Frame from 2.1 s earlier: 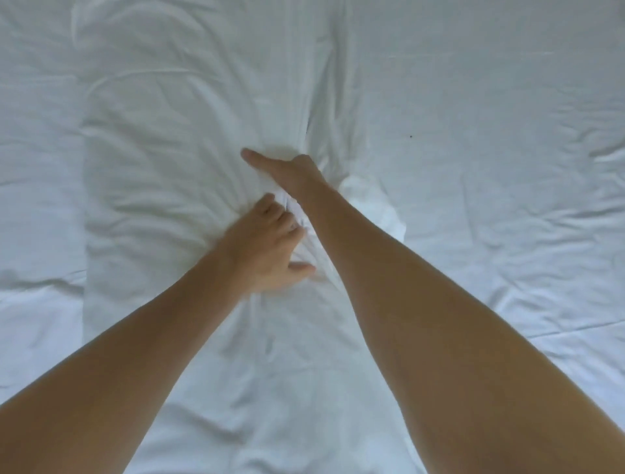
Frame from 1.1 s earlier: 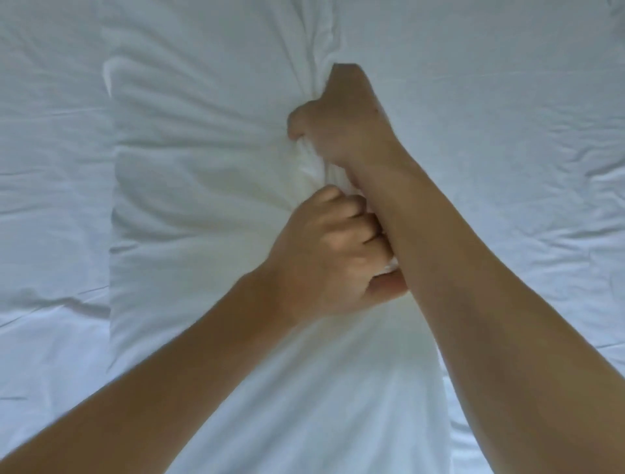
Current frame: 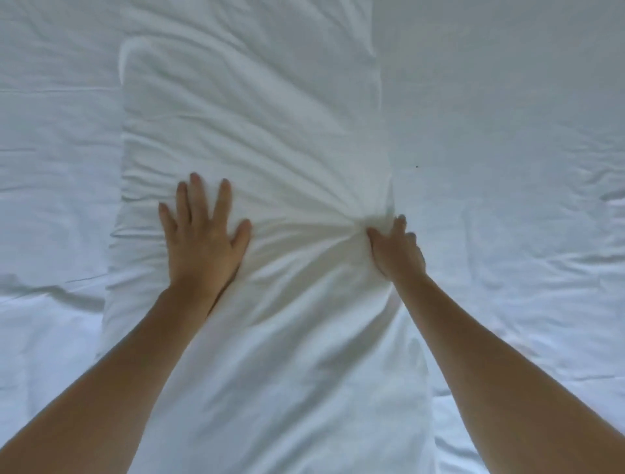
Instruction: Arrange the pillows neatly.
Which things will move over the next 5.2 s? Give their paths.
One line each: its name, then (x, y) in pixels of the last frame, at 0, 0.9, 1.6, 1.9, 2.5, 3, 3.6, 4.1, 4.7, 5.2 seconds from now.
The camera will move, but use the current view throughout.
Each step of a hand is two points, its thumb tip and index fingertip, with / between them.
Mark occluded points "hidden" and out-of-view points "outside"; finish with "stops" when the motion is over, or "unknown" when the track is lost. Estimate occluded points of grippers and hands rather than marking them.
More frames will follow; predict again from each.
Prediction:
white duvet: (259, 205) (255, 221) (250, 312) (253, 397) outside outside outside hidden hidden hidden
left hand: (244, 224)/(221, 189) (244, 341)/(224, 302) outside/(159, 452) outside outside outside outside unknown
right hand: (372, 232)/(400, 214) (200, 251)/(199, 207) (314, 389)/(338, 345) outside outside outside outside unknown

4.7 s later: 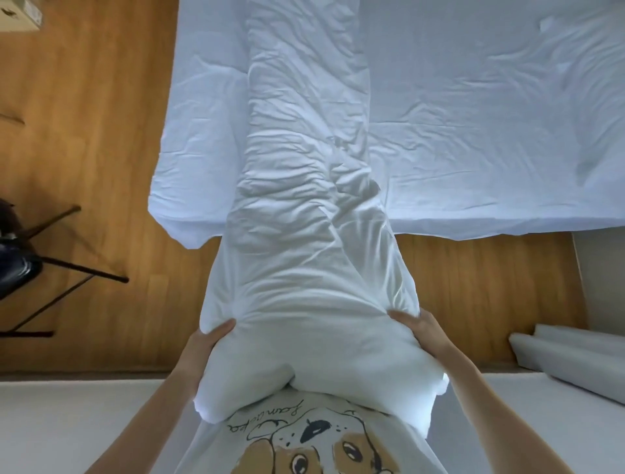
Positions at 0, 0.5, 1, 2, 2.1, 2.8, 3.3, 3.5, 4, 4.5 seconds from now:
white duvet: (308, 186) (306, 97) (305, 35) (300, 62) (299, 69) (297, 66) (312, 53) (316, 73) (321, 34) (300, 62)

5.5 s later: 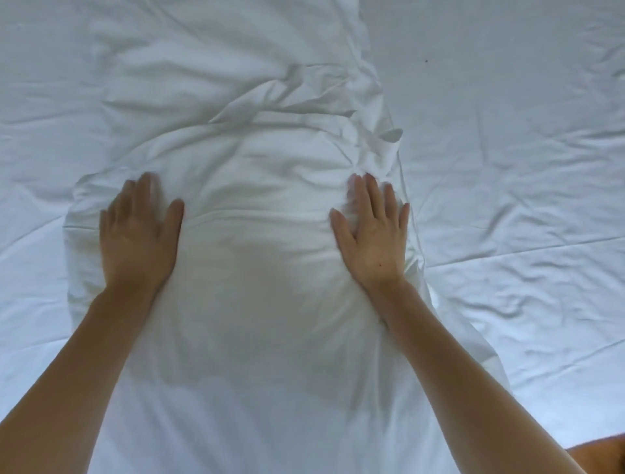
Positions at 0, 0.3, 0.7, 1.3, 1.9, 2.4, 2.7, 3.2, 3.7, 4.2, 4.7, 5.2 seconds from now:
white duvet: (249, 225) (250, 244) (286, 269) (318, 296) (303, 327) (265, 289) (257, 266) (255, 264) (268, 287) (265, 272) (353, 134) (353, 134)
left hand: (177, 198)/(145, 176) (286, 175)/(242, 131) (350, 206)/(309, 183) (325, 140)/(289, 146) (241, 235)/(211, 192) (151, 213)/(95, 181) (115, 201)/(97, 210) (176, 196)/(146, 153) (214, 325)/(194, 277) outside/(205, 466) outside outside
right hand: (336, 210)/(359, 180) (377, 280)/(426, 252) (437, 393)/(451, 353) outside/(450, 467) (422, 376)/(459, 312) (328, 193)/(360, 165) (346, 174)/(384, 174) (260, 184)/(260, 141) (298, 295)/(310, 244) (362, 462)/(365, 370) outside outside

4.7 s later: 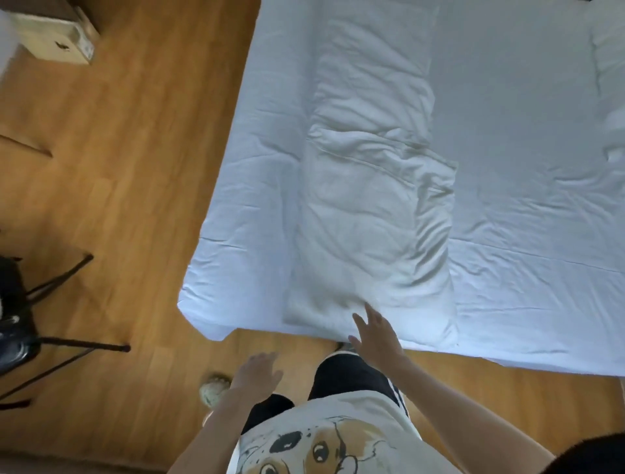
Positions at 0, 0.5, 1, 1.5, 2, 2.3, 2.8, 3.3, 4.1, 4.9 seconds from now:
left hand: (281, 369)/(278, 348) (86, 400)/(94, 381) (33, 277)/(46, 273) (4, 134)/(16, 140) (32, 11)/(44, 20) outside outside outside outside outside
right hand: (351, 334)/(356, 311) (163, 370)/(175, 356) (96, 261)/(114, 260) (74, 136)/(95, 143) (82, 13)/(96, 29) outside outside outside outside outside

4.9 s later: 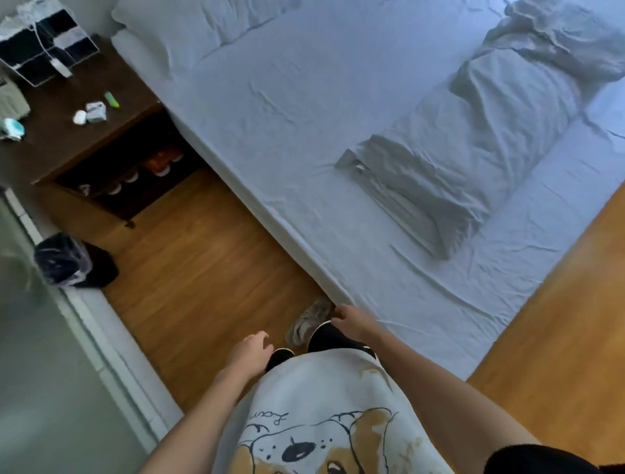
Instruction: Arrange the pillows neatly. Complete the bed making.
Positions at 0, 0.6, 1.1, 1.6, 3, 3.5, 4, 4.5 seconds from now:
white duvet: (493, 122) (493, 122) (493, 122) (459, 151) (453, 157) (451, 137) (372, 183) (283, 224)
left hand: (272, 342)/(268, 333) (309, 227)/(309, 225) (375, 151)/(373, 146) (404, 149)/(403, 141) (410, 148)/(397, 148) (379, 151)/(375, 150) (264, 226)/(263, 226) (156, 274)/(164, 267)
right hand: (333, 318)/(335, 316) (370, 267)/(374, 269) (425, 211)/(437, 220) (453, 202)/(472, 209) (471, 191)/(475, 208) (445, 205)/(450, 222) (347, 293)/(355, 308) (243, 360)/(253, 375)

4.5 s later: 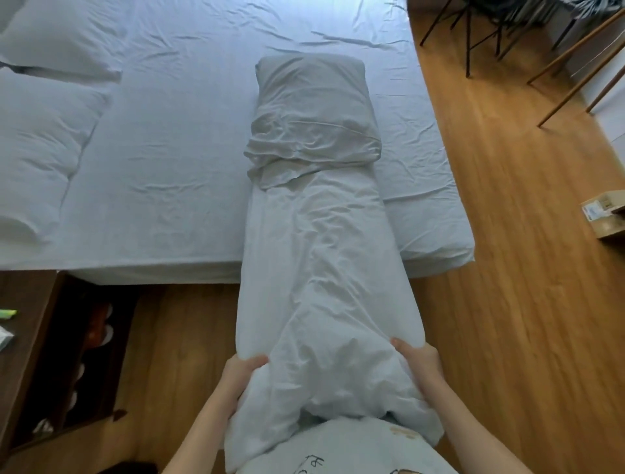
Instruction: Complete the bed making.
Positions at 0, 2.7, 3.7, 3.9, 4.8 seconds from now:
white duvet: (320, 230) (328, 97) (316, 73) (311, 44) (311, 96)
left hand: (272, 359)/(262, 355) (255, 26)/(260, 46) (273, 98)/(267, 101) (264, 71)/(258, 69) (304, 106)/(294, 99)
right hand: (391, 340)/(401, 345) (385, 33)/(386, 48) (348, 78)/(360, 83) (359, 57)/(368, 54) (328, 104)/(336, 97)

